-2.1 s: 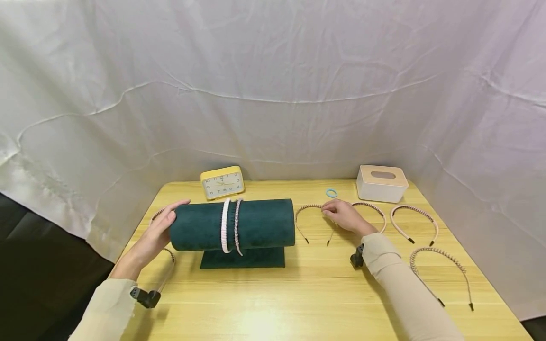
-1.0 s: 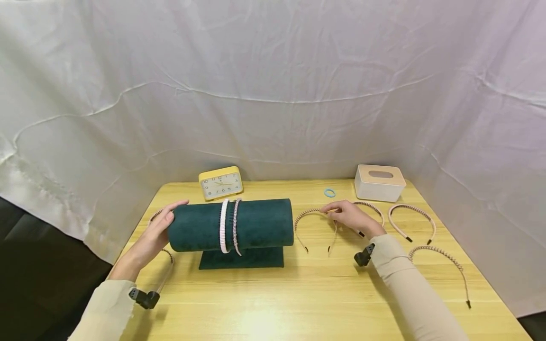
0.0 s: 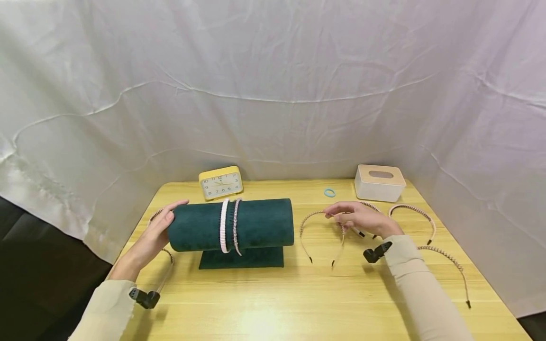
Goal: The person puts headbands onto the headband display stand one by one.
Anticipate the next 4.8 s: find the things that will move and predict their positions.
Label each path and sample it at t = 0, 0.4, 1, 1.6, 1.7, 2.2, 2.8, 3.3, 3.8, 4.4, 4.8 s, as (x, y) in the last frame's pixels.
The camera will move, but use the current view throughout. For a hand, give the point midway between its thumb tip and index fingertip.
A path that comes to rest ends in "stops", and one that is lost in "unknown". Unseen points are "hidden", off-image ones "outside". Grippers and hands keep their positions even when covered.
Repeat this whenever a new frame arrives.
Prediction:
thin braided pink headband: (323, 212) (329, 204) (327, 203) (327, 202) (325, 202) (322, 204) (300, 213) (296, 217) (290, 219) (290, 219) (283, 222)
right hand: (332, 215) (336, 211) (335, 207) (331, 206) (329, 205) (320, 201) (300, 211) (294, 213) (290, 213) (290, 210) (285, 212)

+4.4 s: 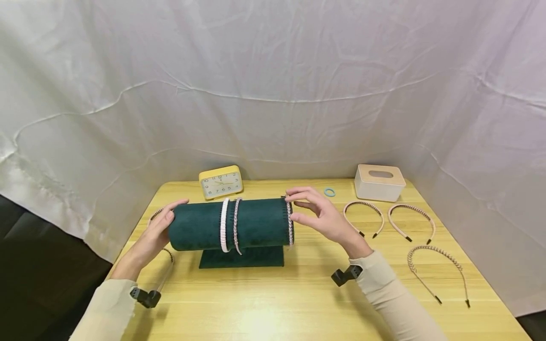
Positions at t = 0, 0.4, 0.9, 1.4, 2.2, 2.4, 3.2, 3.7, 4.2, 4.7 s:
thin braided pink headband: (290, 219) (283, 222) (269, 223) (263, 224) (258, 225) (255, 224) (246, 224) stops
right hand: (290, 209) (285, 211) (270, 212) (263, 212) (259, 211) (255, 211) (247, 212) (251, 208) (281, 201) (324, 196)

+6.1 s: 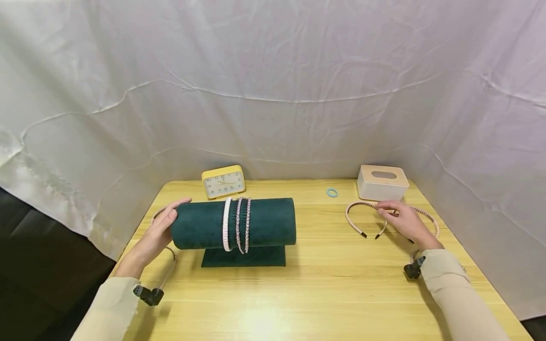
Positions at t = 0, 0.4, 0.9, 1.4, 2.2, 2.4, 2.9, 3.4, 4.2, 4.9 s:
wide pale pink toothed headband: (364, 202) (364, 202) (363, 203) (358, 208) (355, 210) (355, 210) (357, 210) (359, 212) (363, 212) (364, 214)
right hand: (378, 209) (377, 210) (373, 211) (369, 216) (366, 217) (367, 217) (368, 215) (368, 217) (368, 219) (368, 221)

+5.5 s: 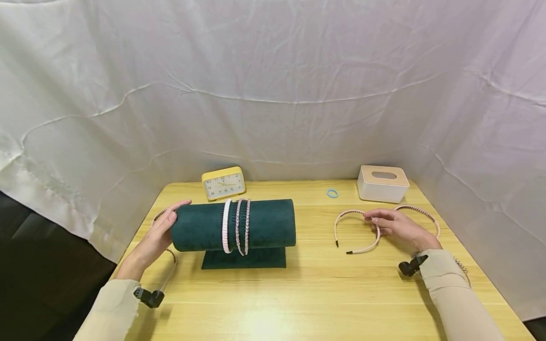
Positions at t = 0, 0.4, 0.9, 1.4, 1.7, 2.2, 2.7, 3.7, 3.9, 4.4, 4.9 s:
wide pale pink toothed headband: (365, 213) (368, 219) (366, 218) (366, 215) (364, 211) (359, 205) (350, 200) (317, 207) (310, 210) (296, 219) (293, 221)
right hand: (370, 218) (370, 221) (370, 223) (369, 221) (366, 215) (360, 207) (351, 202) (316, 207) (309, 210) (295, 213) (295, 212)

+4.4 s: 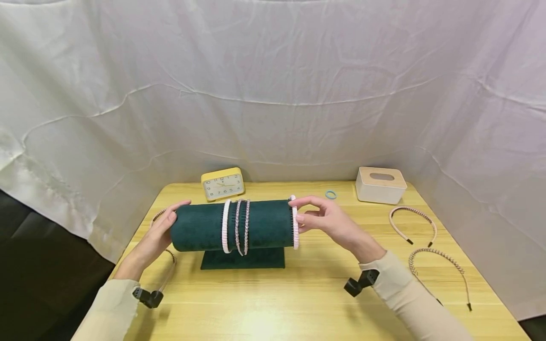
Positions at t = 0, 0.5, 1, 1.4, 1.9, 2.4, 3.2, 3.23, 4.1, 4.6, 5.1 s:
wide pale pink toothed headband: (295, 219) (292, 221) (282, 221) (275, 221) (274, 223) (264, 223) (256, 224) stops
right hand: (294, 213) (294, 212) (283, 213) (276, 213) (276, 214) (265, 215) (257, 216) (257, 216) (289, 206) (352, 198) (405, 204)

